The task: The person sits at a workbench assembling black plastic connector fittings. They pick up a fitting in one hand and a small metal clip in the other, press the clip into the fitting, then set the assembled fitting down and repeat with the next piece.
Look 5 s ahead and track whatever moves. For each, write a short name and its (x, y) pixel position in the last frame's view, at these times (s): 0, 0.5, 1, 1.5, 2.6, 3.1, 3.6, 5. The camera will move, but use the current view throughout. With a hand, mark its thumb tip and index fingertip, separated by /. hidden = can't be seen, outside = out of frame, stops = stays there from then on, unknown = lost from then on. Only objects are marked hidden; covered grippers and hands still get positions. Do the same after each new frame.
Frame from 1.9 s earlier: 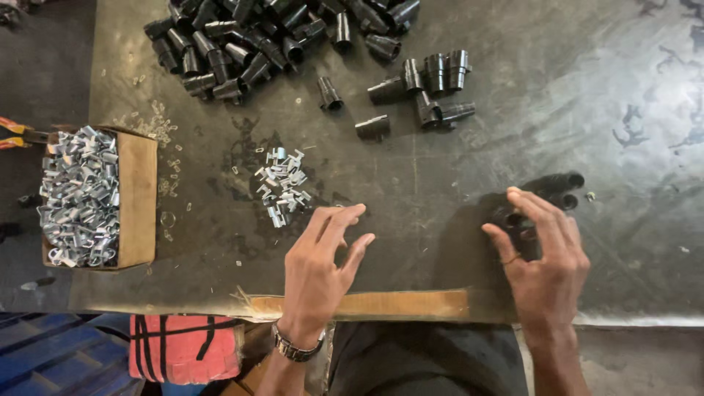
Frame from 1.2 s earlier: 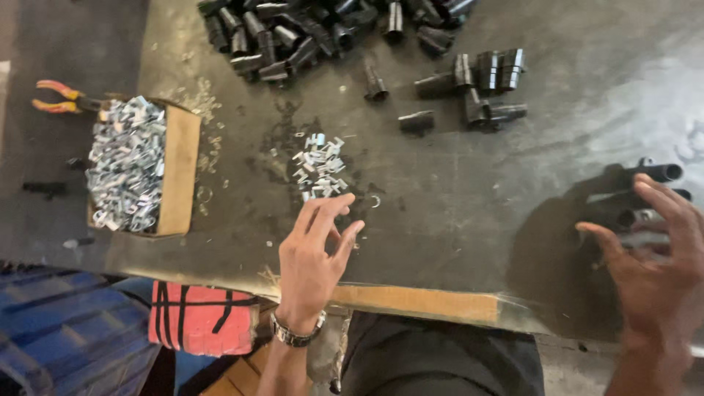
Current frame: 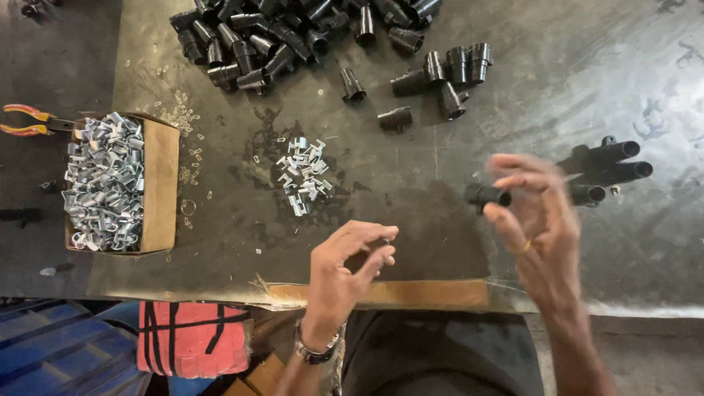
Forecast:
black plastic fitting: (488, 196) (454, 242) (453, 251) (443, 255) (577, 183) stops
black plastic fitting: (435, 67) (435, 67) (435, 67) (435, 67) (435, 67) (435, 67) (435, 136) (442, 243)
black plastic fitting: (408, 84) (408, 84) (408, 84) (408, 84) (408, 84) (408, 84) (413, 166) (451, 144)
small metal clip: (386, 241) (408, 253) (425, 253) (426, 260) hidden hidden hidden hidden
left hand: (390, 250)/(393, 227) (407, 257)/(409, 249) (424, 261)/(421, 236) (433, 272)/(429, 251) (504, 197)/(513, 153) (378, 123)/(383, 80) (389, 189)/(386, 149) (365, 254)/(366, 236)
right hand: (493, 208)/(503, 186) (447, 259)/(451, 237) (450, 266)/(444, 244) (445, 270)/(447, 243) outside outside (427, 239)/(436, 186) (446, 259)/(433, 229)

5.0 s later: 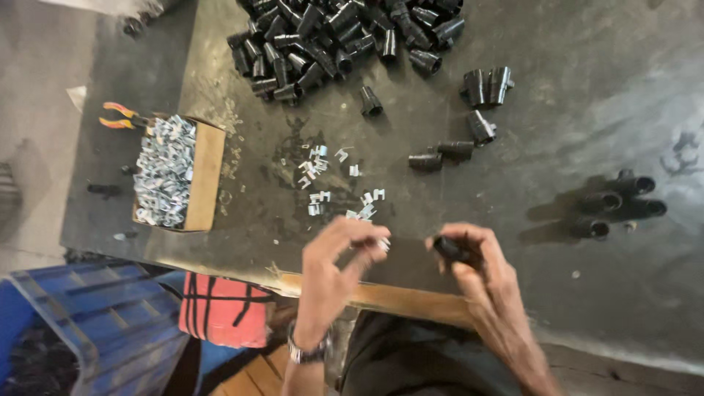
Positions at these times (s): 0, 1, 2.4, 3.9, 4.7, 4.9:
black plastic fitting: (453, 250) (447, 299) (551, 248) stops
black plastic fitting: (425, 162) (425, 162) (425, 162) (434, 273) (521, 277) (568, 288)
small metal clip: (382, 243) (434, 296) hidden hidden hidden hidden
left hand: (378, 250)/(379, 234) (432, 302)/(433, 280) (354, 245)/(344, 222) (426, 289)/(419, 270) (416, 274)/(403, 237) (352, 250)/(340, 222)
right hand: (458, 265)/(450, 234) (444, 317)/(457, 295) (541, 259)/(574, 240) (444, 288)/(454, 267) (492, 285)/(516, 271) (542, 293)/(578, 291)

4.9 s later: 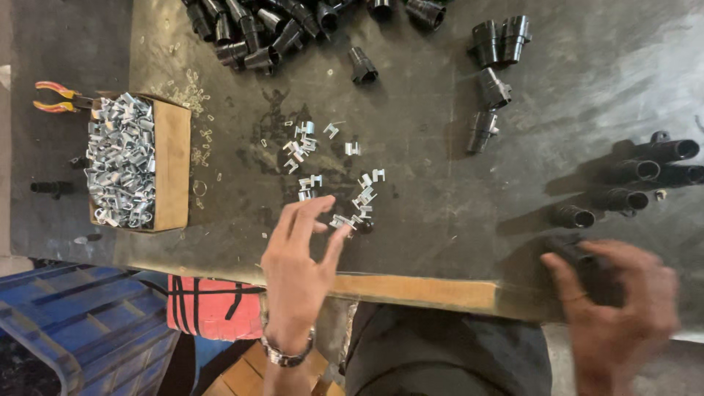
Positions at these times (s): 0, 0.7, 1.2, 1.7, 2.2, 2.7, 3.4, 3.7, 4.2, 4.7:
black plastic fitting: (583, 255) (609, 235) stops
black plastic fitting: (482, 131) (484, 120) (449, 252) (468, 266) (452, 261) (440, 260) (525, 228) stops
black plastic fitting: (494, 88) (494, 88) (494, 88) (494, 88) (494, 88) (494, 88) (494, 88) (494, 88) (455, 281) (437, 268)
small metal clip: (338, 222) (323, 226) (401, 257) (425, 262) (435, 264) hidden hidden hidden hidden hidden
small metal clip: hidden (339, 225) (339, 225) (339, 225) (339, 225) (339, 225) (339, 225) (323, 229) (366, 251) (395, 274)
left hand: (347, 231)/(331, 201) (327, 235)/(321, 215) (409, 268)/(397, 245) (429, 273)/(419, 248) (436, 276)/(429, 251) (439, 282)/(438, 234) (344, 237)/(336, 211) (328, 237)/(321, 219) (374, 251)/(365, 243) (402, 284)/(397, 258)
right hand: (551, 259)/(590, 256) (495, 157)/(463, 116) (439, 267)/(453, 235) (455, 273)/(460, 239) (444, 275)/(453, 244) (445, 271)/(451, 241) (474, 255)/(499, 234) (470, 113)/(513, 65) (448, 287)/(478, 256) (436, 284)/(441, 257)

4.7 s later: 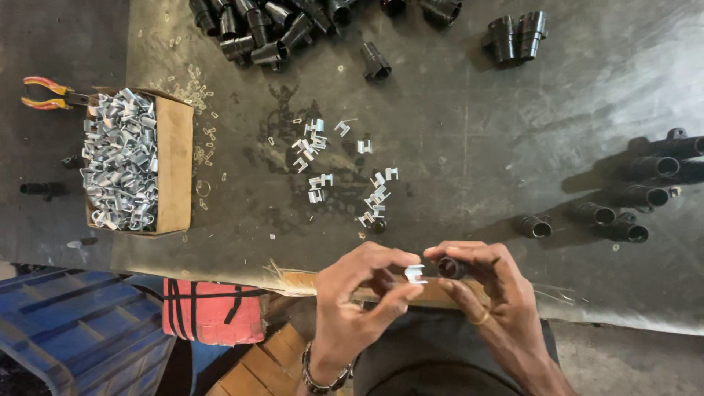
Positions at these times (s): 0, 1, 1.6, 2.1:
black plastic fitting: (644, 197) (644, 197) (644, 197) (681, 168)
black plastic fitting: (682, 147) (682, 147) (682, 147) (691, 135)
black plastic fitting: (689, 173) (689, 173) (689, 173) outside
black plastic fitting: (653, 167) (653, 167) (653, 167) (663, 150)
black plastic fitting: (593, 213) (593, 213) (593, 213) (653, 182)
black plastic fitting: (626, 232) (626, 232) (626, 232) (675, 205)
black plastic fitting: (533, 227) (533, 227) (533, 227) (602, 195)
black plastic fitting: (452, 267) (451, 255) (546, 219) (606, 176)
left hand: (416, 284)/(410, 258) (456, 267)/(445, 243) (515, 235)/(531, 188) (565, 183)/(595, 115)
right hand: (447, 283)/(451, 256) (490, 297)/(529, 283) (532, 261)/(699, 203) (563, 201)/outside

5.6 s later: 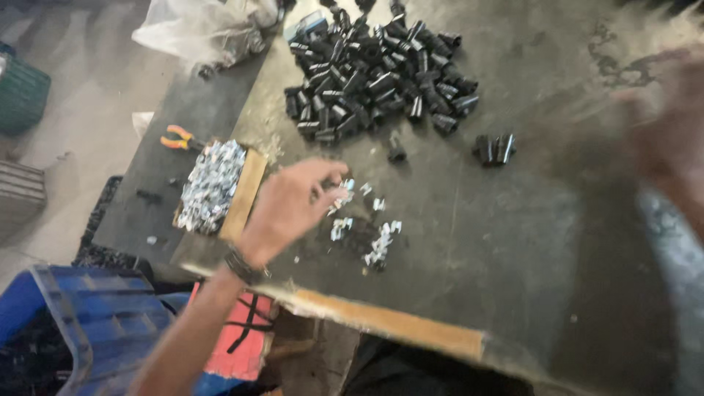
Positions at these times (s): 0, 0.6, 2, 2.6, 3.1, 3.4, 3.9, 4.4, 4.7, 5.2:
black plastic fitting: (484, 150) (485, 226) (470, 314) (463, 315) (622, 272) (616, 270) (605, 267) stops
black plastic fitting: (504, 148) (504, 148) (504, 148) (504, 148) (504, 148) (504, 148) (494, 292) (489, 294) (512, 327) (473, 333)
small metal clip: hidden (407, 233) (441, 309) hidden hidden hidden hidden hidden hidden hidden
small metal clip: hidden hidden hidden hidden hidden hidden hidden (425, 325) (444, 319) (452, 330)
left hand: (349, 195)/(346, 168) (416, 239)/(410, 227) (446, 318)/(440, 297) (462, 331)/(454, 298) (381, 261)/(374, 241) (410, 254)/(411, 233) (419, 281)/(417, 276) (421, 317)/(427, 312) (439, 328)/(443, 308) (450, 339)/(450, 318)
right hand: (583, 125)/(640, 64) (488, 244)/(483, 207) (460, 321)/(472, 294) (459, 328)/(469, 302) (584, 281)/(614, 261) (521, 264)/(540, 229) (496, 263)/(498, 238) (505, 321)/(508, 292) (496, 335)/(501, 311) (470, 346)/(482, 322)

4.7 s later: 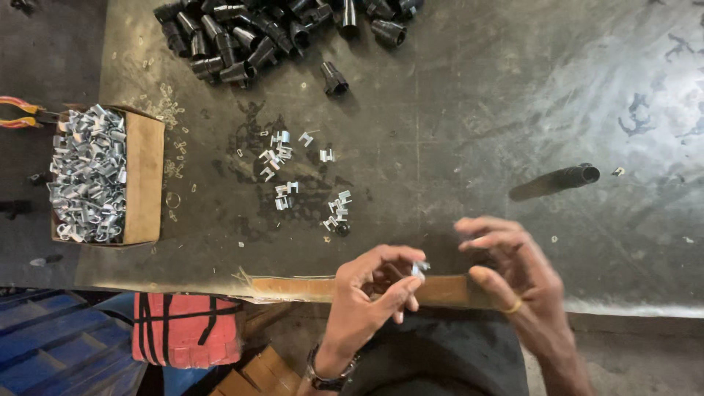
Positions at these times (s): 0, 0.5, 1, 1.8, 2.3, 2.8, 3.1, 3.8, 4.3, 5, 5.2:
black plastic fitting: (492, 262) (450, 274) (445, 279) (452, 272) (561, 222) (560, 207) (555, 194) (545, 198) stops
small metal clip: (419, 270) (431, 282) (433, 284) hidden hidden hidden hidden hidden hidden hidden hidden
small metal clip: hidden hidden hidden hidden hidden hidden (351, 209) hidden hidden (337, 234) (367, 259)
bunch of black plastic fittings: hidden hidden hidden hidden hidden hidden hidden (362, 26) (371, 45) (387, 127) (387, 127)
left hand: (416, 280)/(417, 257) (431, 291)/(427, 270) (440, 304)/(435, 255) (445, 290)/(444, 248) (338, 231)/(330, 212) (356, 212)/(349, 197) (362, 215)/(351, 202) (302, 118)/(304, 106) (345, 23)/(338, 18) (349, 244)/(343, 220) (372, 268)/(369, 244)
right hand: (476, 273)/(478, 246) (450, 288)/(458, 259) (450, 289)/(458, 253) (455, 278)/(472, 246) (542, 220)/(571, 219) (556, 219)/(571, 208) (544, 208)/(558, 178) (425, 121)/(431, 59) (357, 59)/outside (397, 203)/(408, 176) (426, 255)/(433, 227)

